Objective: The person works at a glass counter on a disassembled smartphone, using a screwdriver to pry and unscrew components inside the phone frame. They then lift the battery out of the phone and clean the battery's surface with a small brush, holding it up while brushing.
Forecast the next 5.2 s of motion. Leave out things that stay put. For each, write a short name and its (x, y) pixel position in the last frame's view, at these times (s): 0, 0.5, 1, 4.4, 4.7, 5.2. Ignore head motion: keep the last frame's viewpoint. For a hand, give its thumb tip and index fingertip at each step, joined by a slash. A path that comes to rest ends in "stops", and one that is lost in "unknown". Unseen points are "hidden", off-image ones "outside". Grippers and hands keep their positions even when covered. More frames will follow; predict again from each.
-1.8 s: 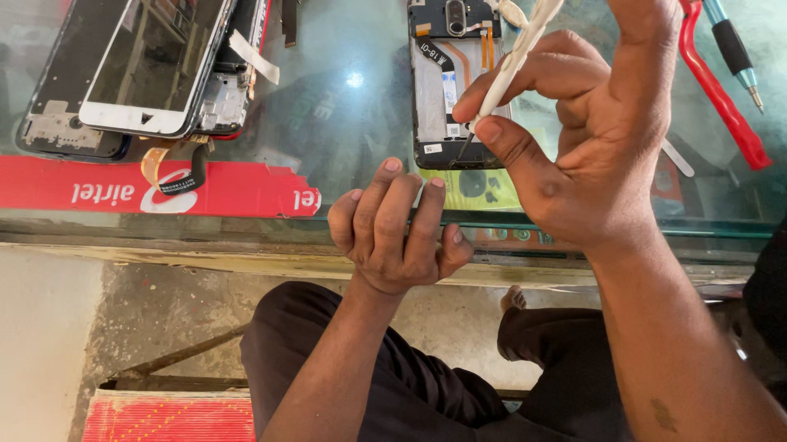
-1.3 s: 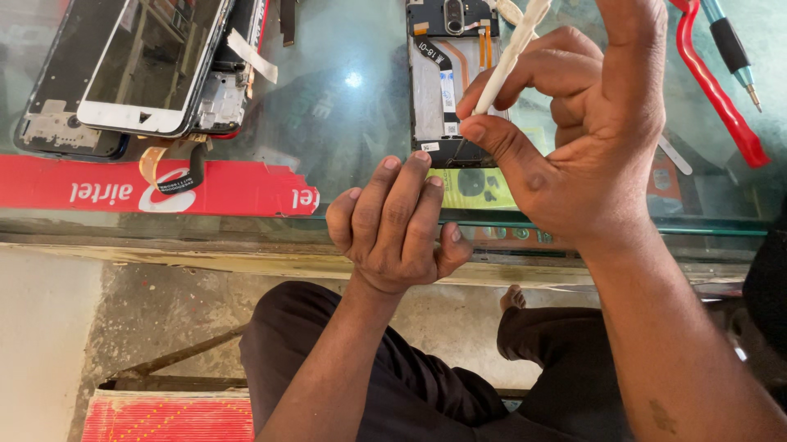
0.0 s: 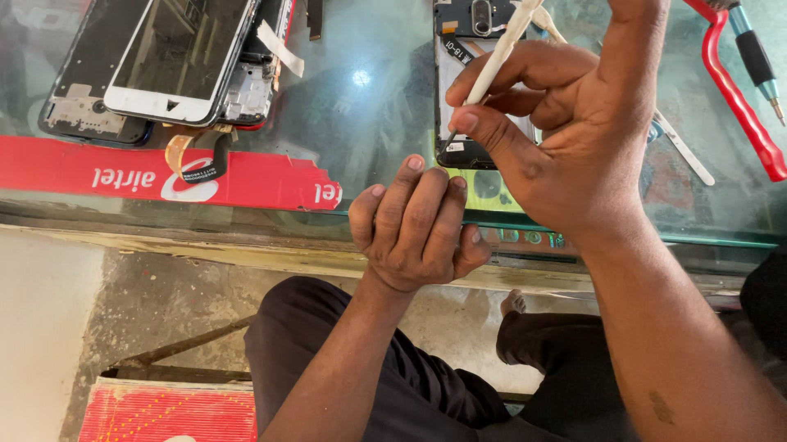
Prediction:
white precision screwdriver with black cap: (497, 59) (482, 64) (482, 58) outside outside (637, 1)
left hand: (469, 224)/(456, 179) (473, 225)/(459, 180) (473, 224)/(458, 183) (474, 310)/(473, 303) (484, 310)/(481, 304) (510, 330)/(515, 320)
right hand: (458, 100)/outside (460, 117)/outside (439, 128)/outside outside outside (698, 17)/(666, 7)

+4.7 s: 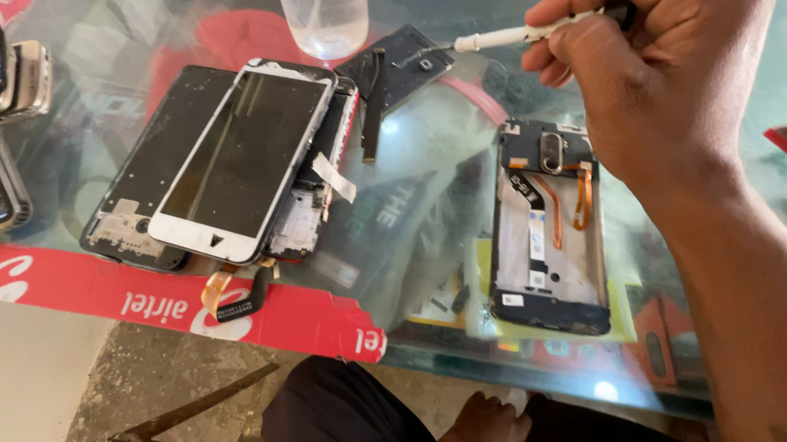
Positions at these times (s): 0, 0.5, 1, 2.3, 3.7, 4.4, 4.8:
white precision screwdriver with black cap: (529, 33) (777, 220) outside outside (776, 275) (785, 277) outside
opened smartphone frame with orange flex cable: (550, 223) (550, 223) (550, 223) (549, 270) stops
left hand: (523, 433)/(519, 423) outside outside/(592, 415) (595, 263)/(588, 217) (606, 279)/(625, 216) (611, 280)/(625, 228) (617, 279)/(632, 231)
right hand: (597, 31)/(551, 36) outside outside outside outside outside outside

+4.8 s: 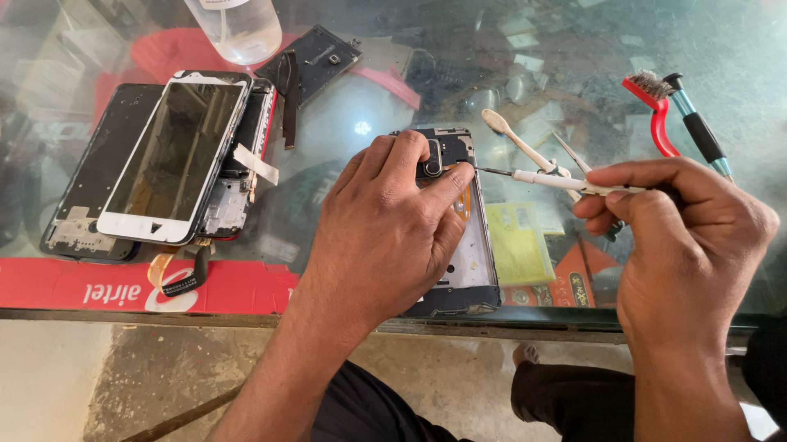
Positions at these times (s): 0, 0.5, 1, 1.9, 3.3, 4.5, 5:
white precision screwdriver with black cap: (580, 185) (630, 134) (548, 72) (526, 96) (484, 90) (504, 91) (498, 96)
right hand: (633, 189)/(601, 174) (656, 145)/(667, 152) (556, 79)/(647, 7) (513, 90)/(583, 40) (459, 141)/(513, 31) (468, 143)/(548, 30) (472, 150)/(541, 43)

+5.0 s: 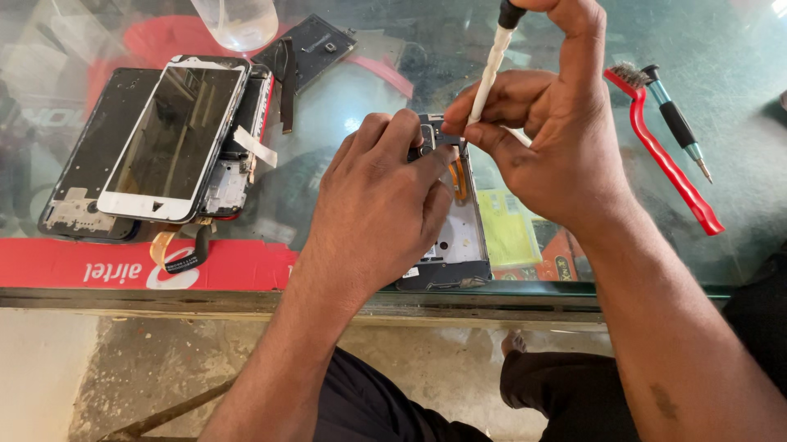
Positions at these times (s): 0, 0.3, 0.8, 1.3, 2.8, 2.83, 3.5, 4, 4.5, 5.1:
white precision screwdriver with black cap: (489, 74) (488, 73) (510, 70) (506, 66) (577, 39) (580, 38) outside outside outside outside
left hand: (440, 183)/(444, 150) (439, 183)/(445, 150) (440, 184)/(448, 153) (439, 176)/(442, 142) (361, 157)/(373, 113) (356, 156)/(369, 117) (376, 165)/(375, 172) (366, 176)/(361, 144) (372, 166)/(359, 126) (368, 170)/(359, 130)
right hand: (465, 127)/(528, 22) (460, 123)/(533, 18) (479, 125)/(561, 12) (476, 121)/(558, 10) (532, 86)/(715, 26) (533, 86)/(720, 24) (493, 15)/outside outside outside outside

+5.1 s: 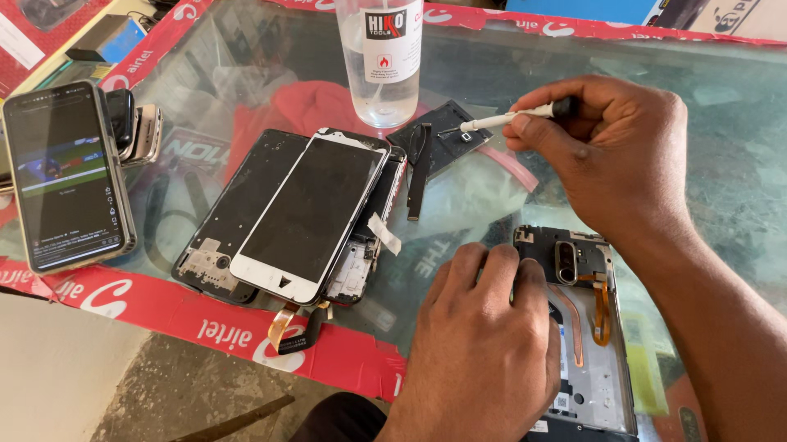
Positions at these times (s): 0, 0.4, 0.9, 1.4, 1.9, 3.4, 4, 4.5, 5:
white precision screwdriver with black cap: (508, 118) (513, 118) (567, 129) (711, 252) (723, 291) (775, 326) (743, 336) (684, 333) (679, 333)
left hand: (535, 320)/(528, 268) (537, 321)/(529, 270) (528, 332)/(526, 314) (538, 349)/(535, 323) (533, 343)/(532, 322) (542, 333)/(554, 315) (558, 339)/(546, 291) stops
right hand: (525, 118)/(524, 110) (531, 115)/(529, 110) (597, 115)/(594, 110) (757, 254)/(768, 245) outside outside (778, 338)/outside (711, 338)/(726, 329) (709, 336)/(723, 330)

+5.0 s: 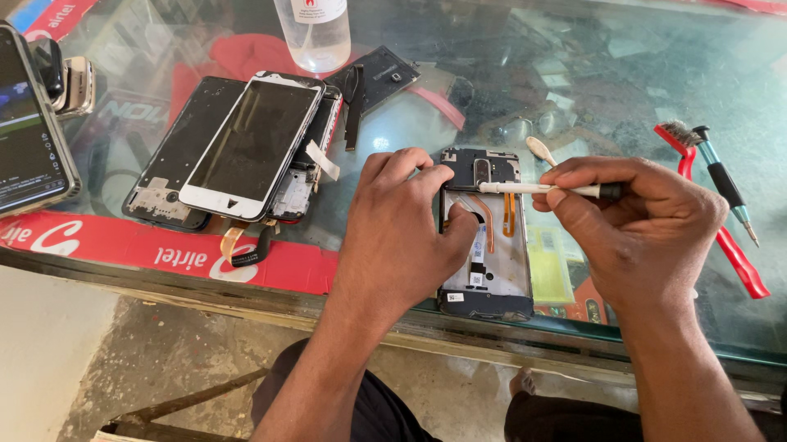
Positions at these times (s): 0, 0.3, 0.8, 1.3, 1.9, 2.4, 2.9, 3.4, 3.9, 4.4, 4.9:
white precision screwdriver with black cap: (537, 188) (537, 190) (541, 185) (537, 185) (536, 187) (622, 130) (530, 72) (482, 95) (481, 97) (476, 114) (465, 120)
right hand: (557, 186)/(563, 178) (554, 188)/(561, 180) (560, 181)/(568, 172) (555, 181)/(563, 174) (553, 183)/(564, 174) (638, 127)/(722, 82) (518, 92)/(577, 12) (471, 122)/(519, 45) (469, 124)/(517, 49) (463, 142)/(518, 72) (458, 151)/(502, 76)

